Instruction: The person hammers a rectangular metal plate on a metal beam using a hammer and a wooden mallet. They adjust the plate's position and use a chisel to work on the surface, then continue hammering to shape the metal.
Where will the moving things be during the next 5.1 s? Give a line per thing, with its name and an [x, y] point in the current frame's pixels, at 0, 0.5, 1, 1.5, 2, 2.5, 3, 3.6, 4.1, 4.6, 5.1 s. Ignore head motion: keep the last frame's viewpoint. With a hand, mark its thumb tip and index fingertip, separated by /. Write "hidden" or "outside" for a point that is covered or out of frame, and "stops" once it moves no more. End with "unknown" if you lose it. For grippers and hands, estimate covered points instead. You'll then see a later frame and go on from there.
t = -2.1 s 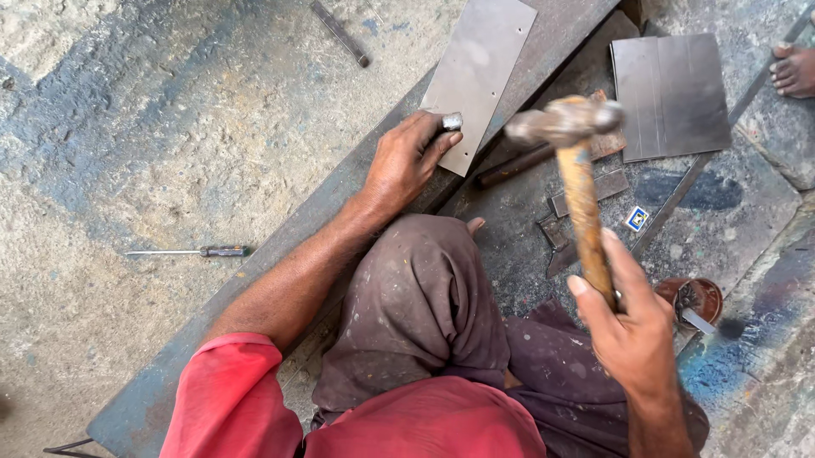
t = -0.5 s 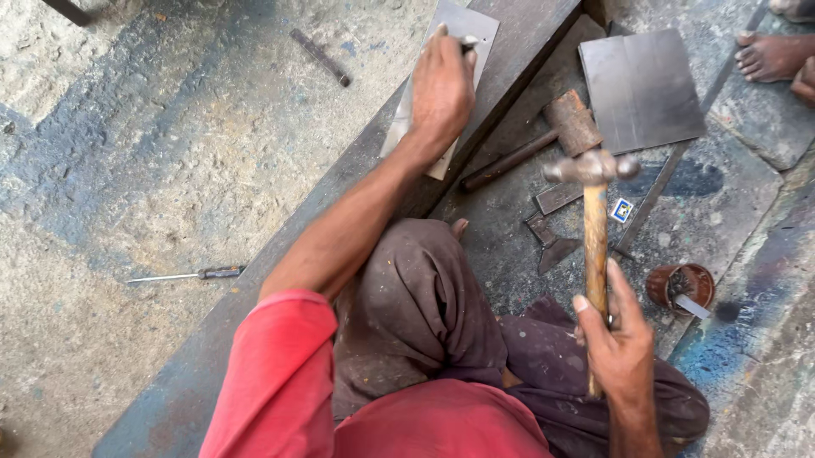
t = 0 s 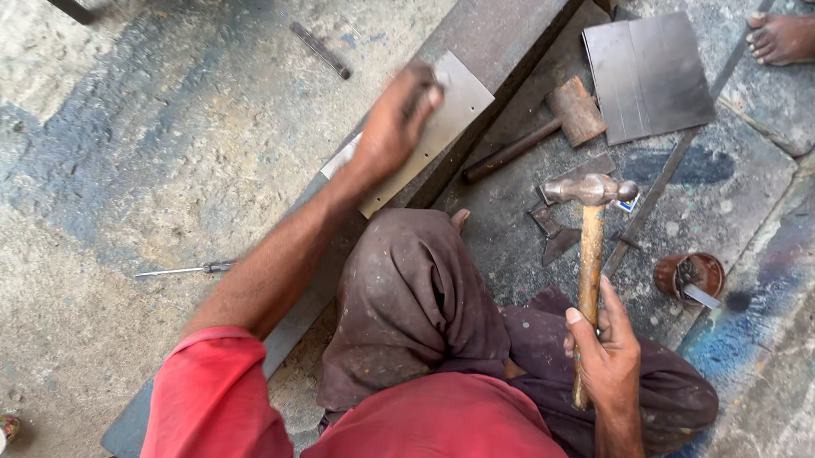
ball-peen hammer: [590, 270] [590, 269] [587, 243] [638, 139] [573, 152] [594, 235] [611, 210] [543, 139] [552, 275] [543, 270] [540, 263]
small steel punch: [434, 80] [437, 42] [439, 41] [442, 43] [450, 54] [457, 68] [458, 72] hidden hidden hidden [576, 222]
left hand: [434, 104]/[433, 82] [445, 56]/[441, 51] [446, 55]/[440, 49] [447, 59]/[442, 53] [460, 66]/[450, 58] [465, 82]/[459, 78] [467, 85]/[462, 74] [471, 89]/[463, 79] [526, 195]/[526, 190] [554, 229]/[557, 229] [501, 162]/[483, 95]
right hand: [573, 316]/[602, 278] [573, 321]/[602, 285] [571, 305]/[604, 262] [599, 224]/[653, 171] [566, 221]/[599, 172] [577, 295]/[610, 256] [590, 284]/[632, 240] [542, 192]/[568, 142] [556, 308]/[563, 273] [565, 296]/[560, 277] [563, 296]/[564, 276]

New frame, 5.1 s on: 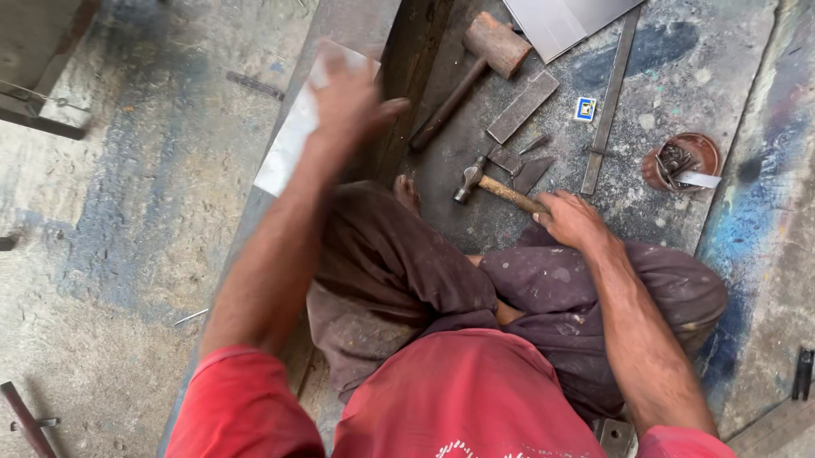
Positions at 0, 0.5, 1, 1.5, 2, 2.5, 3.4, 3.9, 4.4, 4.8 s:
rectangular metal plate with holes: [312, 121] [325, 101] [336, 105] [356, 46] [357, 22] [355, 16] [361, 32] [375, 42] [366, 29] [359, 19]
wooden mallet: [475, 73] [475, 73] [475, 73] [475, 73] [475, 73] [479, 72] [460, 112] [461, 113] [476, 108] [551, 69]
left hand: [409, 108]/[368, 54] [330, 88]/[321, 86] [348, 100]/[342, 66] [373, 50]/[364, 16] [385, 36]/outside [389, 30]/outside [381, 12]/outside [390, 17]/[388, 1] unknown
right hand: [536, 217]/[534, 198] [537, 281]/[539, 252] [522, 263]/[521, 244] [487, 152]/[494, 140] [459, 111]/[479, 107] [448, 96]/[454, 98] [442, 184]/[456, 162] [441, 172]/[452, 157] [454, 161]/[461, 156] [491, 141]/[500, 135]

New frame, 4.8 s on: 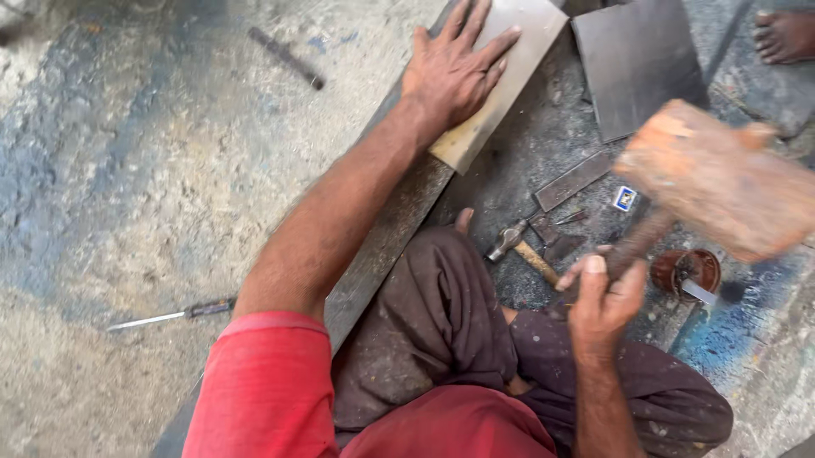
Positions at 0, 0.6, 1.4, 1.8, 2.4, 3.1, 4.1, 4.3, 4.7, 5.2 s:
rectangular metal plate with holes: [497, 79] [495, 74] [494, 75] [494, 73] [500, 72] [522, 47] [550, 1] [548, 3] [548, 3] outside
wooden mallet: [675, 210] [810, 184] [599, 104] [564, 131] [773, 222] [624, 194] [737, 80] [694, 72] [616, 102] [649, 137]
left hand: [500, 63]/[516, 26] [502, 63]/[515, 31] [504, 60]/[517, 27] [507, 60]/[518, 28] [510, 61]/[520, 31] [529, 36]/[540, 5] outside outside outside outside
right hand: [597, 261]/[602, 253] [708, 239]/[694, 222] [576, 154]/[571, 161] [602, 189]/[593, 189] [617, 238]/[612, 230] [574, 234]/[579, 236] [660, 93]/[644, 100] [641, 92]/[625, 99] [604, 141]/[588, 147] [599, 175]/[587, 183]

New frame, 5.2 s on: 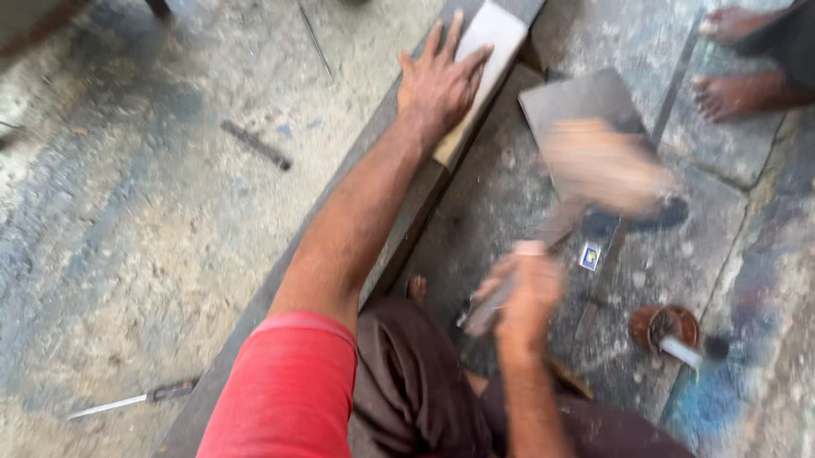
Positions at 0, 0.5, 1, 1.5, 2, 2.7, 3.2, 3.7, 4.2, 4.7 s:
rectangular metal plate with holes: [479, 81] [479, 91] [479, 77] [480, 77] [480, 75] [481, 75] [483, 73] [484, 74] [483, 70] [495, 68]
wooden mallet: [573, 206] [672, 279] [480, 209] [606, 207] [555, 152] [535, 106] [560, 192] [496, 212] [480, 223] [519, 307]
right hand: [529, 246]/[521, 252] [569, 272]/[546, 273] [523, 267]/[511, 274] [554, 210]/[539, 217] [546, 171]/[537, 182] [554, 134]/[537, 148] [547, 187]/[529, 193] [504, 228]/[484, 240] [491, 258]/[473, 270] [516, 336]/[505, 344]

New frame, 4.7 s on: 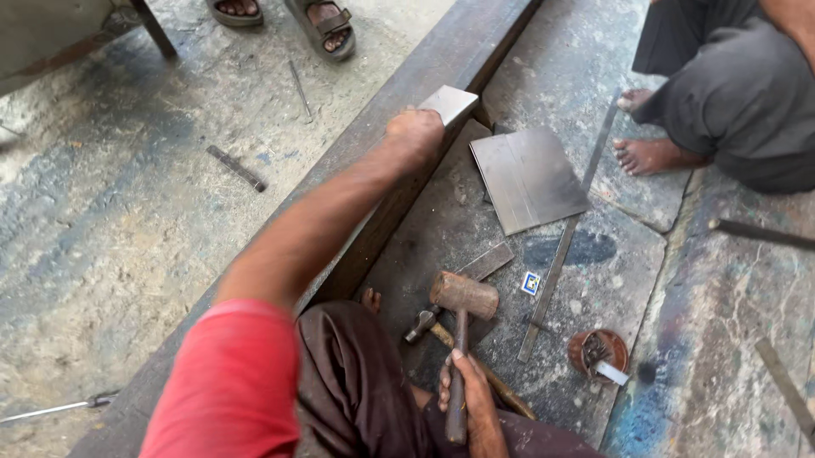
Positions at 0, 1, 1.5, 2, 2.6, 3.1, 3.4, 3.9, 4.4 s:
rectangular metal plate with holes: [439, 114] [377, 158] [386, 165] [387, 162] [389, 164] [381, 166] [382, 166] [384, 164] [389, 162]
wooden mallet: [462, 324] [485, 293] [575, 309] [447, 255] [448, 231] [439, 189] [441, 176] [487, 133] [550, 160]
left hand: [423, 124]/[424, 100] [378, 146]/[384, 121] [387, 147]/[394, 123] [387, 146]/[393, 120] [379, 144]/[381, 119] [377, 146]/[382, 123] [377, 146]/[383, 123] [377, 144]/[382, 120] [382, 141]/[386, 118]
right hand: [458, 351]/[449, 360] [462, 350]/[462, 339] [481, 328]/[473, 313] [416, 294]/[414, 299] [430, 274]/[430, 276] [434, 258]/[430, 262] [451, 230]/[445, 235] [468, 202]/[459, 208] [471, 205]/[467, 213]

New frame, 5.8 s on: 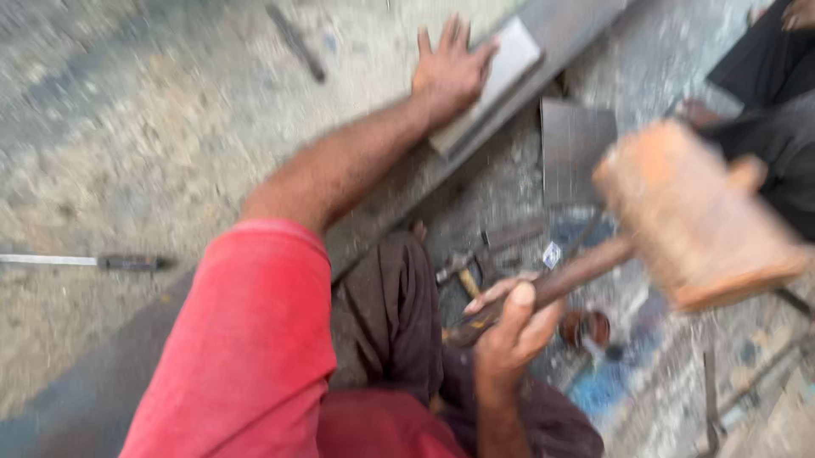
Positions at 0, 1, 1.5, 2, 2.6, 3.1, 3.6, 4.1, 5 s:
rectangular metal plate with holes: [486, 89] [489, 87] [488, 87] [475, 91] [460, 92] [467, 91] [471, 89] [475, 88] [486, 83]
wooden mallet: [637, 242] [692, 128] [760, 88] [578, 62] [758, 64] [536, 70] [645, 71] [759, 60] [493, 149]
left hand: [488, 65]/[496, 41] [485, 65]/[492, 39] [485, 63]/[491, 40] [480, 65]/[482, 39] [461, 60]/[448, 55] [470, 58]/[454, 66] [471, 57]/[459, 67] [473, 57]/[461, 65] [476, 51]/[470, 58]
right hand: [503, 275]/[505, 264] [562, 209]/[549, 206] [598, 137]/[583, 145] [557, 114]/[544, 134] [628, 115]/[617, 118] [547, 121]/[540, 131] [570, 166]/[566, 175] [574, 178]/[572, 176] [510, 230]/[499, 237]

